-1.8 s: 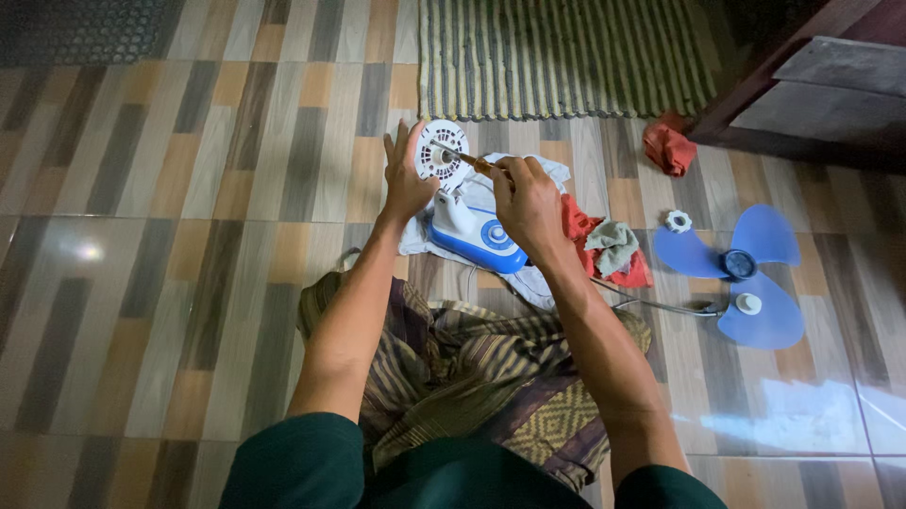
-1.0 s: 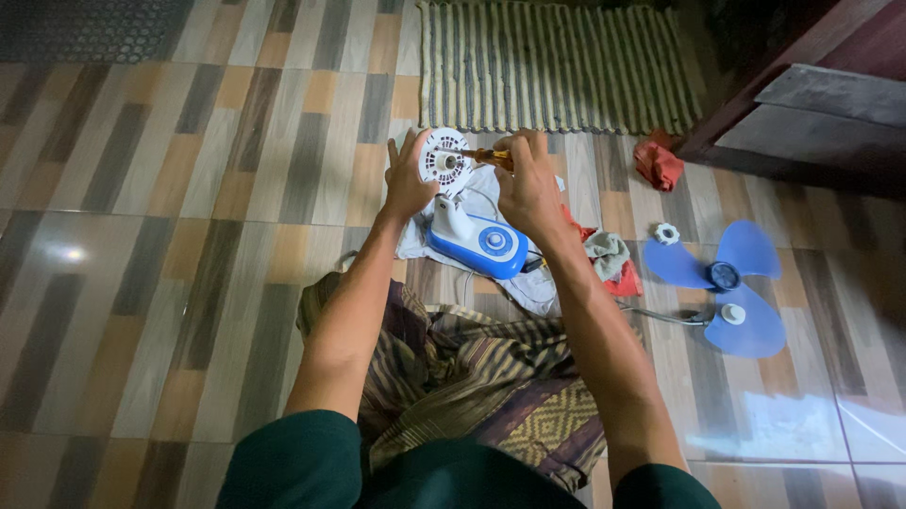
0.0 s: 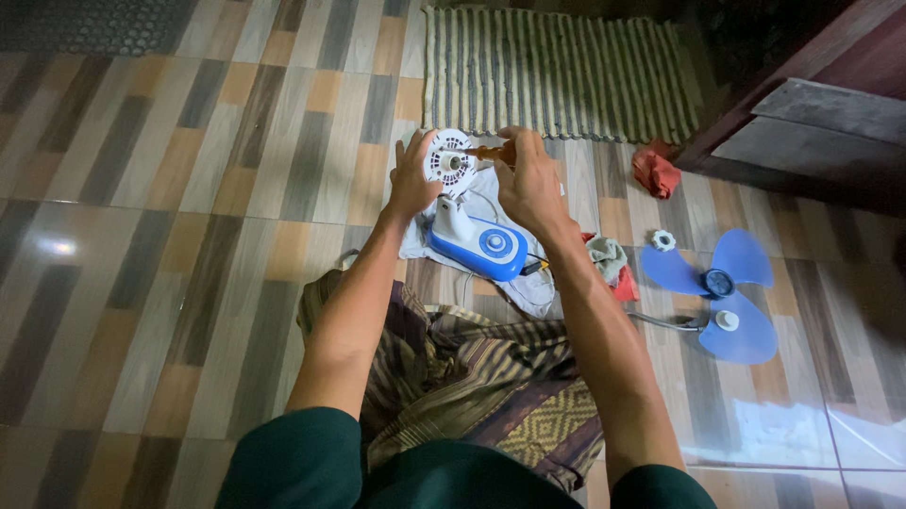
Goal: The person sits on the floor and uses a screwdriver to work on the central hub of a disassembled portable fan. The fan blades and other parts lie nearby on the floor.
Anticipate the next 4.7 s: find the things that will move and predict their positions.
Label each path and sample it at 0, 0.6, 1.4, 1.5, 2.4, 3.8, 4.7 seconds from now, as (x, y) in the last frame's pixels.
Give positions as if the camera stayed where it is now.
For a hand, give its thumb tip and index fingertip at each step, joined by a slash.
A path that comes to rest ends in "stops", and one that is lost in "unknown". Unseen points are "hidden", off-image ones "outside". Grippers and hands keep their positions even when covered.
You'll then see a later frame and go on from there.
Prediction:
amber-handled screwdriver: (484, 151) (487, 153) (484, 152) (484, 152) (485, 154) (511, 156) (505, 178)
right hand: (499, 162)/(505, 134) (503, 164)/(511, 126) (498, 160)/(504, 120) (500, 157)/(508, 123) (500, 145)/(516, 120) (526, 154)/(536, 155) (523, 174)/(531, 171)

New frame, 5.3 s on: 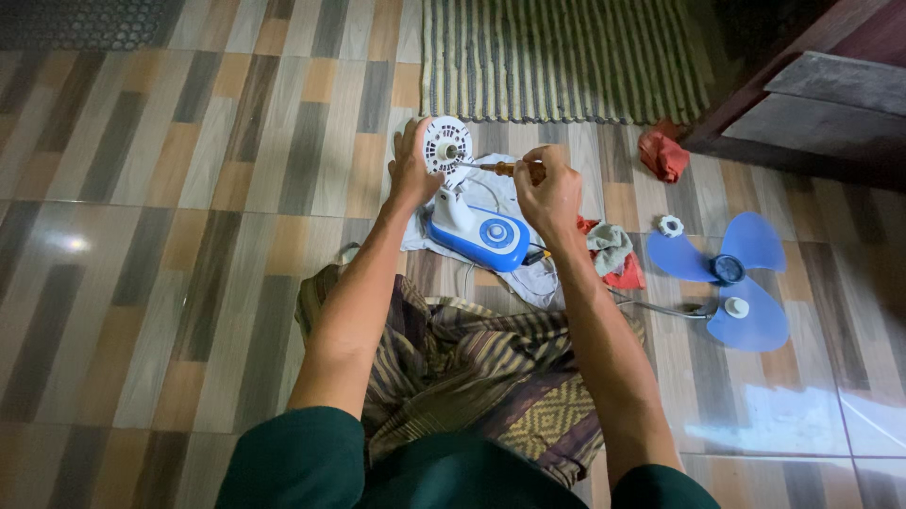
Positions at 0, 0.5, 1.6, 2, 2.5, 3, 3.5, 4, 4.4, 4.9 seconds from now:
right hand: (521, 163)/(529, 161) (520, 163)/(528, 161) (521, 163)/(530, 160) (522, 163)/(529, 162) (519, 165)/(527, 164) (520, 172)/(526, 163) (527, 168)/(537, 163) (514, 171)/(524, 160) (511, 165)/(522, 150) (512, 172)/(523, 142)

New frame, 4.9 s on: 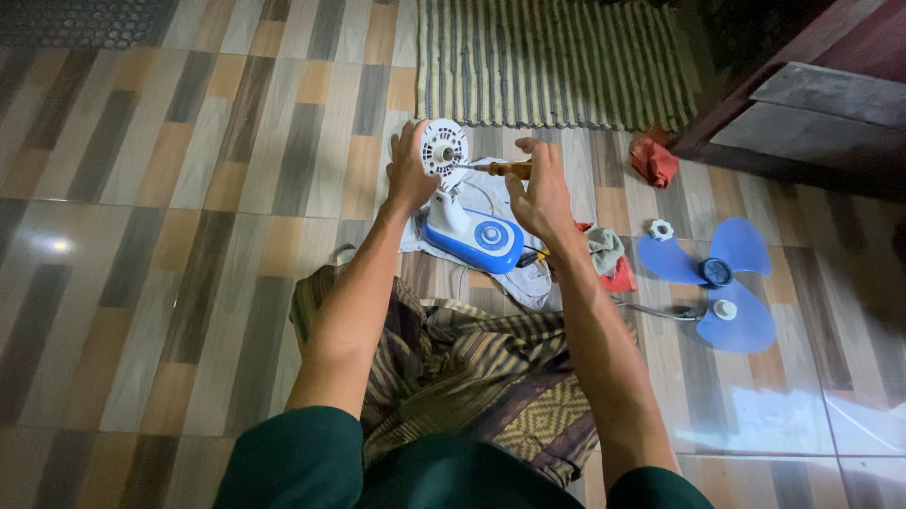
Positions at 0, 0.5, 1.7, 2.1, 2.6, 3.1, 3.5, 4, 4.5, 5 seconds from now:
amber-handled screwdriver: (497, 168) (496, 174) (495, 170) (496, 172) (493, 171) (495, 170) (498, 173) (507, 153) (490, 157) (490, 154)
right hand: (511, 176)/(521, 146) (509, 163)/(525, 152) (506, 169)/(517, 141) (504, 168)/(533, 150) (504, 164)/(521, 153) (506, 170)/(517, 144) (505, 161)/(528, 170) (520, 156)/(539, 155) (506, 158)/(519, 153) (505, 156)/(518, 153)

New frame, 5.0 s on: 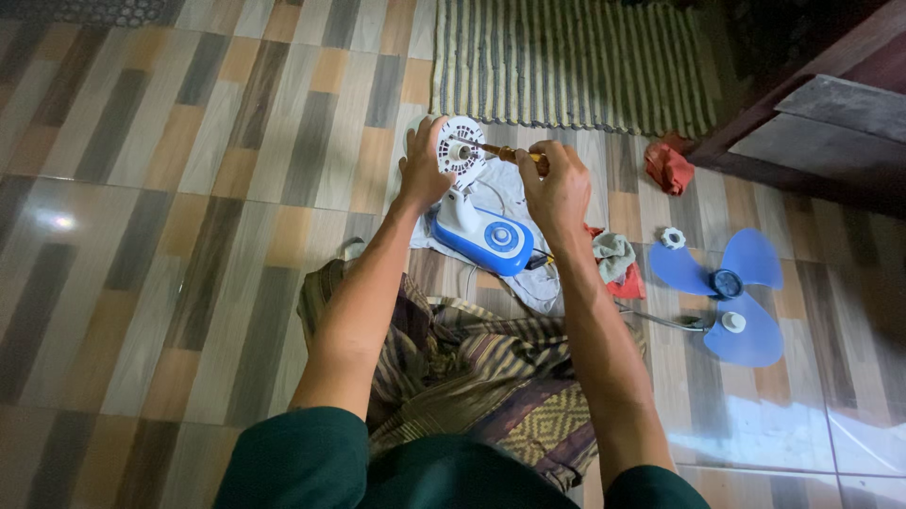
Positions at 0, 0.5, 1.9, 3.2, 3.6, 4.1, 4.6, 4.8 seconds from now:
right hand: (521, 155)/(534, 153) (517, 163)/(529, 135) (509, 149)/(531, 136) (511, 141)/(527, 123) (510, 153)/(524, 113) (511, 148)/(533, 124) (509, 157)/(523, 132) (505, 149)/(526, 146)

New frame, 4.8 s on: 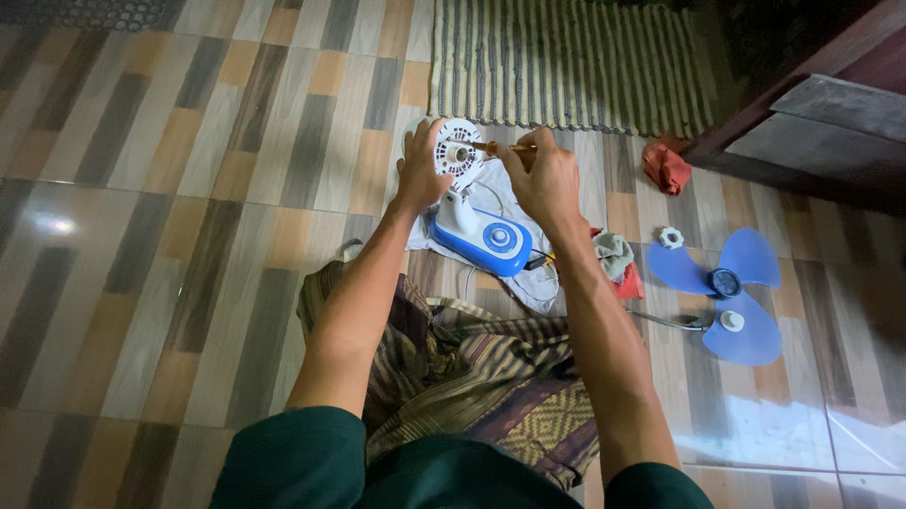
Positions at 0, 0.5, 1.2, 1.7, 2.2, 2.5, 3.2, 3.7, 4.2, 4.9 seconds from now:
amber-handled screwdriver: (494, 147) (524, 143) (593, 173) (630, 168) hidden hidden hidden (588, 234) hidden hidden
left hand: (448, 179)/(444, 123) (448, 180)/(442, 124) (447, 181)/(442, 113) (504, 151)/(508, 122) (548, 191)/(544, 176) (544, 195)/(536, 178) (540, 196)/(529, 174) (528, 201)/(520, 183) (516, 207)/(512, 192) (489, 187)/(486, 185)
right hand: (503, 148)/(523, 145) (533, 136)/(553, 146) (598, 158)/(616, 166) (617, 165)/(627, 161) (597, 157)/(594, 144) (571, 161)/(569, 159) (553, 180)/(549, 177) (538, 185)/(542, 186) (530, 170)/(532, 173) (496, 162)/(499, 158)

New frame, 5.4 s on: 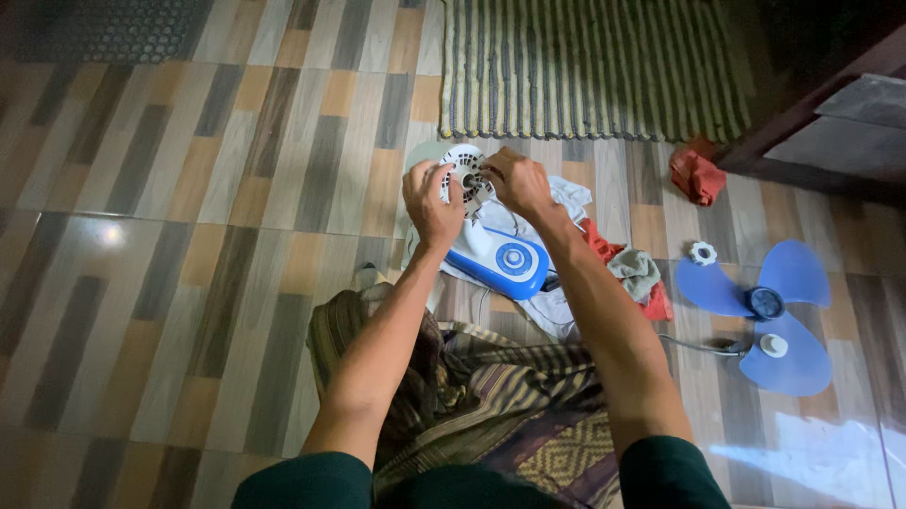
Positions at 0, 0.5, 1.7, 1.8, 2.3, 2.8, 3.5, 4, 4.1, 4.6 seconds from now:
amber-handled screwdriver: hidden (564, 204) hidden hidden hidden hidden (540, 195) (549, 179) (547, 179) (541, 174)
left hand: (454, 178)/(450, 165) (457, 173)/(446, 145) stops
right hand: (484, 172)/(487, 169) (479, 171)/(481, 168) (477, 169)/(481, 165) (477, 168)/(482, 164) (478, 167)/(487, 170) (484, 168)/(497, 166) (549, 166)/(562, 150) (586, 177)/(600, 169) stops

